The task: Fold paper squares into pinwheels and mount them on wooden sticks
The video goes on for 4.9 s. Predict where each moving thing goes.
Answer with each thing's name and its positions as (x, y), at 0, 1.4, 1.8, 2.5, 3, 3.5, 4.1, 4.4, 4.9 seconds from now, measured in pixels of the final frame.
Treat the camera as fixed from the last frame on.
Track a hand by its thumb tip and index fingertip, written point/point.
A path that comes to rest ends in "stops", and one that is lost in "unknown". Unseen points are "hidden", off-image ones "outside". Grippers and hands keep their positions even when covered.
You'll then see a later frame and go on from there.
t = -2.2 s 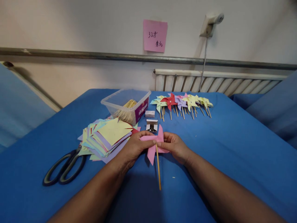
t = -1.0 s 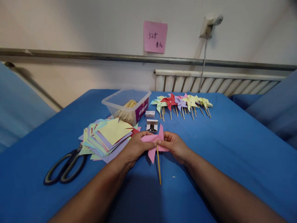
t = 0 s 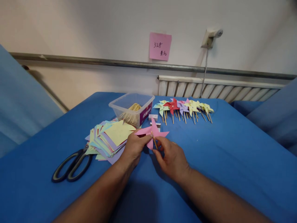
pink paper pinwheel on a wooden stick: (153, 134) (155, 131) (155, 132) (155, 134) (155, 135) (158, 141) (160, 144) (160, 146) (156, 141)
left hand: (155, 134)/(153, 131) (155, 133)/(149, 128) (156, 132)/(151, 125) (156, 134)/(156, 136) (156, 135)/(156, 138) (160, 140)/(159, 137) (163, 145)/(163, 140) (164, 146)/(162, 143) (158, 142)/(157, 139)
right hand: (156, 151)/(154, 140) (158, 142)/(156, 144) (158, 144)/(156, 144) (157, 146)/(154, 148) (156, 147)/(153, 151) (168, 132)/(163, 137) (169, 132)/(164, 135) (164, 139)/(163, 139) (155, 151)/(157, 134)

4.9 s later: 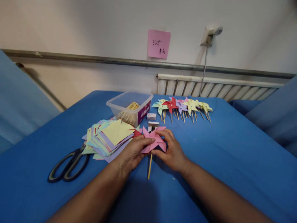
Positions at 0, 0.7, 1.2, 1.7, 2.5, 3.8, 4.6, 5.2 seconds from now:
right hand: (153, 151)/(155, 133) (152, 151)/(156, 134) (157, 142)/(160, 133) (161, 137)/(160, 137) (161, 137)/(160, 137) (151, 152)/(155, 153) (151, 154)/(155, 153) (151, 153)/(153, 152)

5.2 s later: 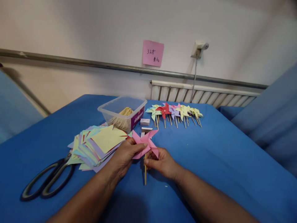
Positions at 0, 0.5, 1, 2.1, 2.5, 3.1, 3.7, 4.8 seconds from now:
pink paper pinwheel on a wooden stick: (146, 144) (149, 145) (150, 148) (150, 147) (150, 147) (150, 147) (150, 146) (144, 140)
left hand: (150, 145)/(150, 144) (154, 146)/(153, 143) (153, 148)/(152, 146) (154, 148)/(152, 145) (154, 148)/(153, 146) (155, 148)/(152, 146) (152, 146)/(153, 145) (145, 139)/(144, 138)
right hand: (144, 161)/(146, 160) (151, 145)/(154, 149) (150, 148)/(154, 151) (151, 147)/(155, 149) (152, 147)/(155, 149) (152, 147)/(155, 149) (160, 139)/(154, 144) (143, 161)/(146, 160)

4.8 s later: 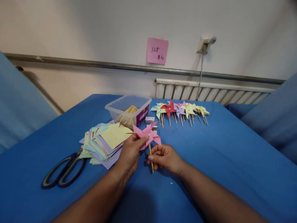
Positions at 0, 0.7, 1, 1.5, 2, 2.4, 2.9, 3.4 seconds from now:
pink paper pinwheel on a wooden stick: (148, 136) (147, 134) (145, 132) (153, 123) (199, 110) stops
left hand: (150, 136)/(149, 135) (148, 134)/(147, 135) (146, 132)/(144, 132) (147, 131)/(147, 129) (155, 138)/(154, 138) (156, 140)/(155, 139) (158, 141)/(156, 141) (159, 142)/(157, 142)
right hand: (148, 157)/(151, 156) (148, 154)/(151, 155) (146, 153)/(152, 152) (157, 142)/(160, 143) (199, 122)/(198, 124) (198, 118)/(196, 121) stops

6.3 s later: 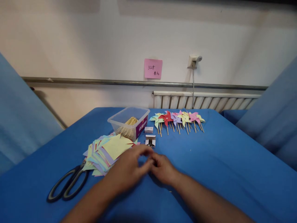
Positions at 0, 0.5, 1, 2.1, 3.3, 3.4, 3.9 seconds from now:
yellow paper square with diagonal cuts: (118, 146) (120, 146) (121, 145) (118, 138) (149, 156) (149, 156) (150, 153)
left hand: (150, 167)/(153, 162) (128, 151)/(124, 144) (127, 148)/(123, 144) (116, 139)/(116, 138) (146, 151)/(141, 156) (146, 150)/(140, 157) (143, 148)/(146, 153)

